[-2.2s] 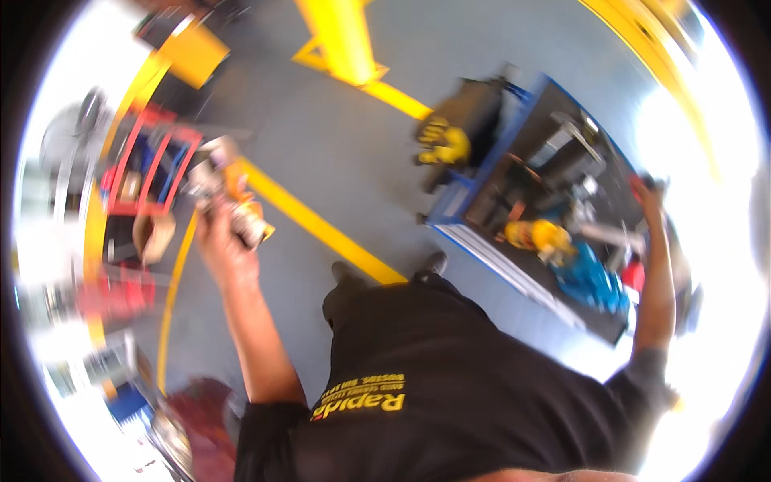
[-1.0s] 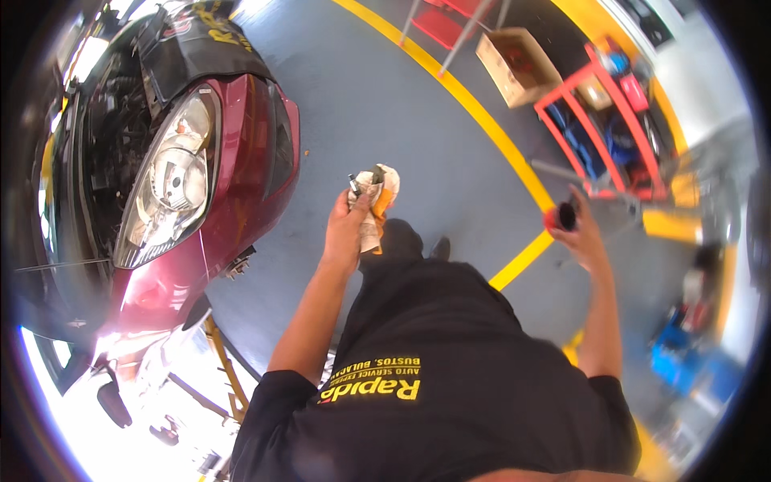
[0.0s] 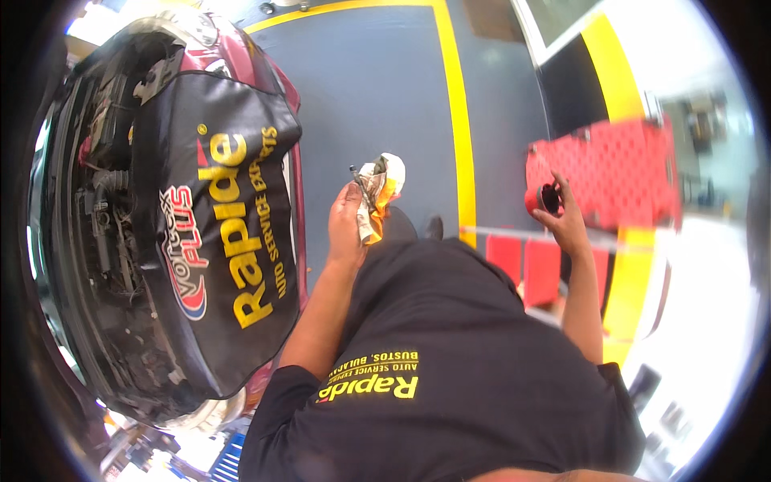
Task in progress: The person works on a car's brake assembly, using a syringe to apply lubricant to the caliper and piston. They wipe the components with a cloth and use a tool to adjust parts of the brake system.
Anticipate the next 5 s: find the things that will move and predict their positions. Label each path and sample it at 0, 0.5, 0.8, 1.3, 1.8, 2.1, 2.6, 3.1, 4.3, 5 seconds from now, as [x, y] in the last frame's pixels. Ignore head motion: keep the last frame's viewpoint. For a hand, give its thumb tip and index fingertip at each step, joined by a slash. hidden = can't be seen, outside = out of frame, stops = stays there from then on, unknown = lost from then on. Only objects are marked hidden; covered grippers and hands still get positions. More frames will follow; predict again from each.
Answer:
beige and orange rag: [378, 193] outside outside outside [187, 4] [198, 12] [254, 31] [267, 51] [262, 53] [278, 61]
metal caliper slide pin: [357, 178] [300, 0] outside outside [188, 5] [202, 10] [256, 29] [269, 50] [259, 51] [256, 59]
small red grease cup: [543, 200] outside outside outside [171, 24] [189, 36] [242, 62] [255, 76] stops
left hand: [356, 183]/[374, 181] outside outside outside [185, 5]/[185, 14] [202, 7]/[202, 19] [257, 25]/[261, 36] [267, 47]/[272, 56] [260, 52]/[264, 56] [277, 60]/[284, 65]
right hand: [534, 215]/[552, 174] outside outside outside [177, 17]/[162, 32] [190, 31]/[189, 40] [238, 59]/[243, 64] [249, 72]/[254, 76] [255, 50]/[255, 52] [252, 58]/[254, 60]

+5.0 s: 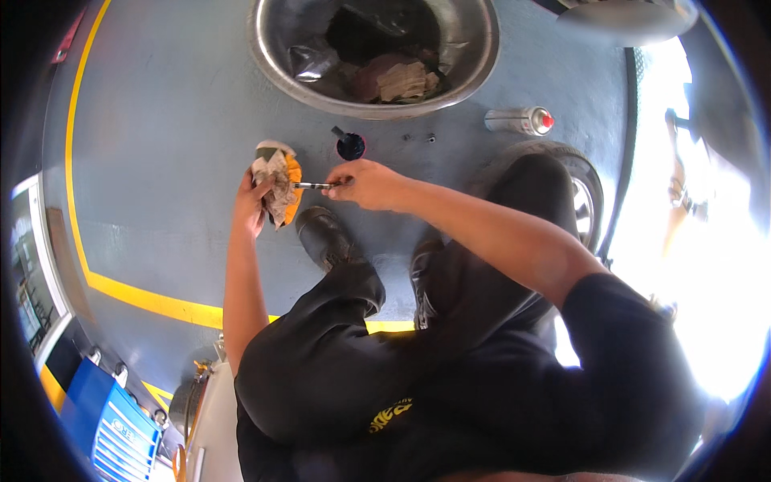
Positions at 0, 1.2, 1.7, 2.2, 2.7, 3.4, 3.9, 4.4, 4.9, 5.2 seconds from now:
metal caliper slide pin: [318, 186] [323, 197] [320, 186] [324, 176] [323, 161] [313, 159] [312, 157] [308, 158] [321, 153] [320, 156]
flat metal grease applicator: hidden [348, 130] [367, 138] [368, 145] [354, 151] [354, 142] [348, 149] [354, 137] [356, 136] [372, 135]
left hand: [270, 176]/[262, 163] [325, 205]/[324, 195] [320, 192]/[317, 185] [311, 181]/[314, 173] [290, 164]/[295, 155] [274, 157]/[286, 159] [273, 154]/[284, 163] [270, 155]/[284, 163] [282, 163]/[289, 149] [284, 170]/[286, 152]
right hand: [330, 193]/[332, 190] [349, 132]/[351, 123] [363, 140]/[365, 134] [391, 142]/[393, 134] [392, 145]/[384, 141] [404, 135]/[389, 137] [391, 137]/[380, 140] [397, 129]/[385, 131] [391, 130]/[387, 126] [395, 128]/[391, 123]

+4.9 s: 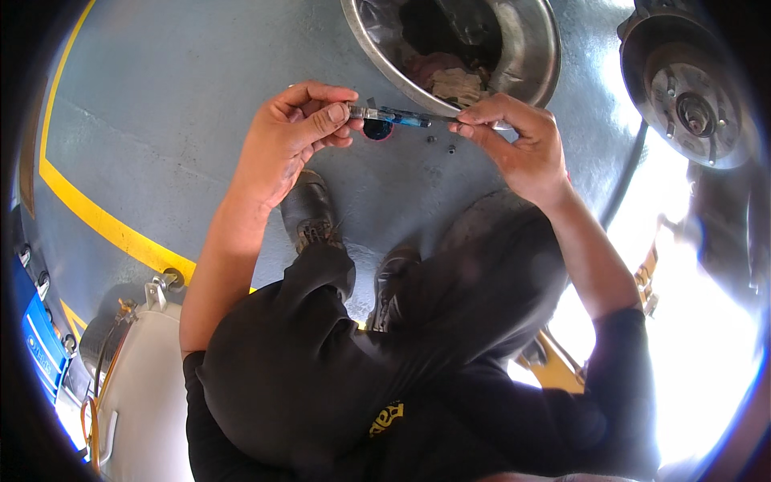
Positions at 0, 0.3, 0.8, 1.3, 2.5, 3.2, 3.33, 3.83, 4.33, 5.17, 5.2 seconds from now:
metal caliper slide pin: [387, 116] [386, 118] [384, 108] [382, 116] [383, 119] [380, 121] [380, 120] [365, 99] [348, 96] [362, 103] [361, 102]
flat metal grease applicator: [428, 117] [445, 124] [461, 113] [450, 115] [435, 114] [431, 121] [433, 126] [414, 142] [402, 98] [396, 97] [408, 105]
left hand: [338, 105]/[349, 95] [337, 115]/[347, 96] [335, 120]/[340, 98] [334, 100]/[346, 101] [335, 116]/[345, 103] [330, 117]/[340, 103] [331, 119]/[340, 104] [323, 113]/[328, 103] [308, 98]/[313, 91] [308, 91]/[326, 86] [307, 91]/[324, 85]
right hand: [466, 129]/[466, 123] [473, 129]/[469, 122] [506, 116]/[493, 114] [492, 133]/[484, 127] [468, 120]/[459, 114] [462, 123]/[456, 118] [462, 127]/[457, 122] [454, 134]/[447, 134] [441, 101]/[432, 94] [444, 104]/[437, 97] [442, 107]/[435, 101]

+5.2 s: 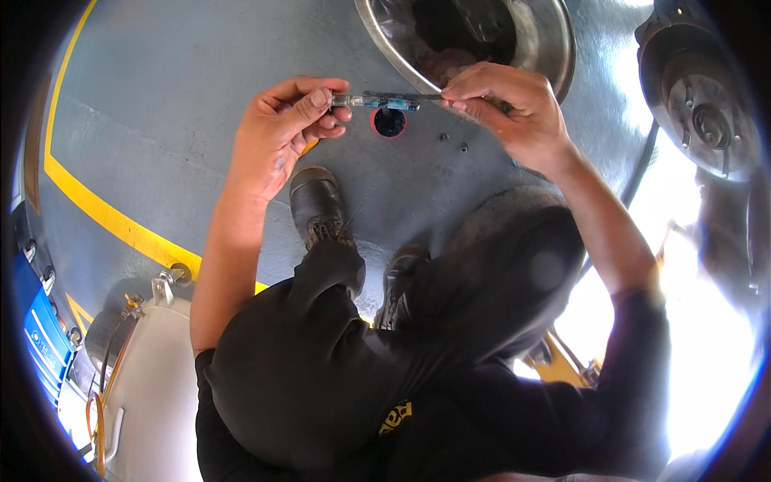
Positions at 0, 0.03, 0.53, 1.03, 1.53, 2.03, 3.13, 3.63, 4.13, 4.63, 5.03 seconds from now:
metal caliper slide pin: [375, 102] [374, 101] [347, 56] outside outside outside outside outside outside outside outside
left hand: [319, 89]/[337, 85] [318, 89]/[335, 83] [315, 83]/[314, 63] outside unknown
right hand: [459, 105]/[452, 98] [458, 108]/[450, 102] [414, 137]/[410, 134] [386, 139]/[383, 133] [399, 149]/[396, 131] unknown

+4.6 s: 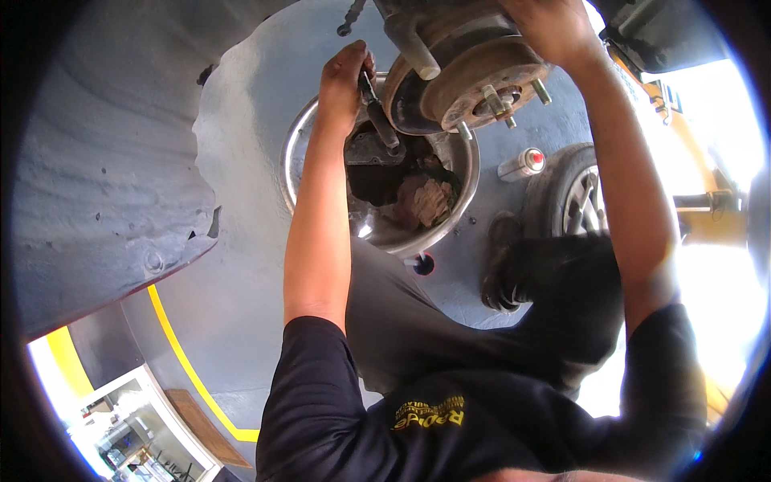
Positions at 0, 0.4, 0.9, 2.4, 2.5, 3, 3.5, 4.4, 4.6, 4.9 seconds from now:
left hand: [364, 46]/[370, 67] [360, 61]/[374, 81] [366, 67]/[374, 88] [411, 57]/[409, 70] [412, 62]/[408, 76] [412, 65]/[414, 75] [393, 49]/[387, 74] [384, 64]/[383, 72] [377, 75]/[389, 74] [380, 80]/[390, 77]

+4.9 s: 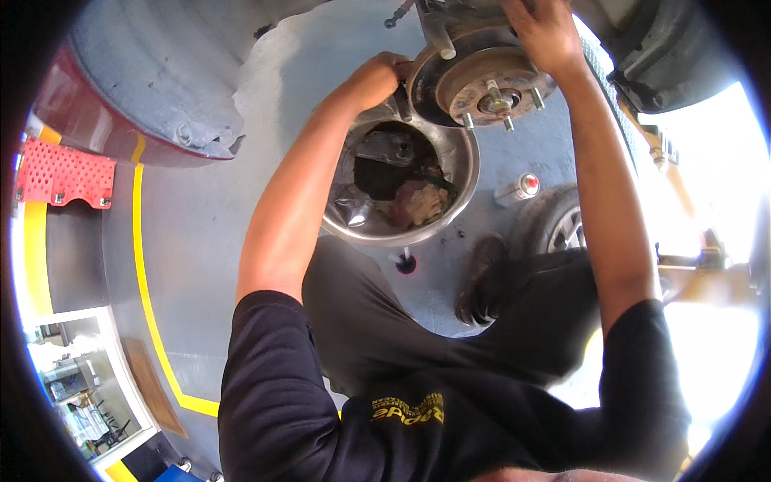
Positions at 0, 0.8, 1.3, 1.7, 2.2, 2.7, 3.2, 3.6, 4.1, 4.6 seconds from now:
left hand: [407, 76]/[415, 77] [392, 50]/[399, 53] [373, 53]/[378, 56] [377, 56]/[384, 60] [405, 33]/[404, 58] [408, 71]/[411, 70] [407, 65]/[406, 80] [398, 72]/[400, 72] [398, 59]/[401, 75] [381, 82]/[386, 71]

